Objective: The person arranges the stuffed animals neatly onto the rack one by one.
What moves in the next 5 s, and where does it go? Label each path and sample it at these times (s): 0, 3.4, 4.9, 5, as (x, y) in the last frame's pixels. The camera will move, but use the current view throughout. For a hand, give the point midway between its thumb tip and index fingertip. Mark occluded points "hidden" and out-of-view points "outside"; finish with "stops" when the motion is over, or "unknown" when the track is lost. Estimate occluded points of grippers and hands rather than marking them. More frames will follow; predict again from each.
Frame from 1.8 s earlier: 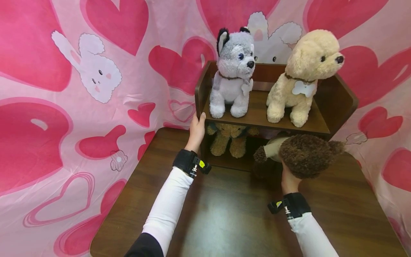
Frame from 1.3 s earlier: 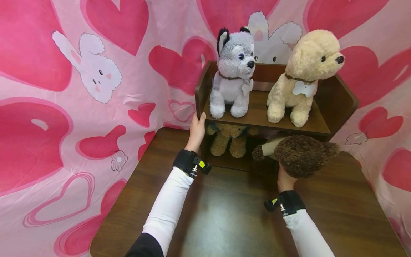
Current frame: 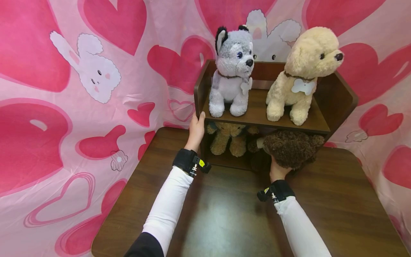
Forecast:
dark brown teddy bear: (287, 148) (276, 137) stops
right hand: (297, 156) (284, 128) (285, 140) (284, 140)

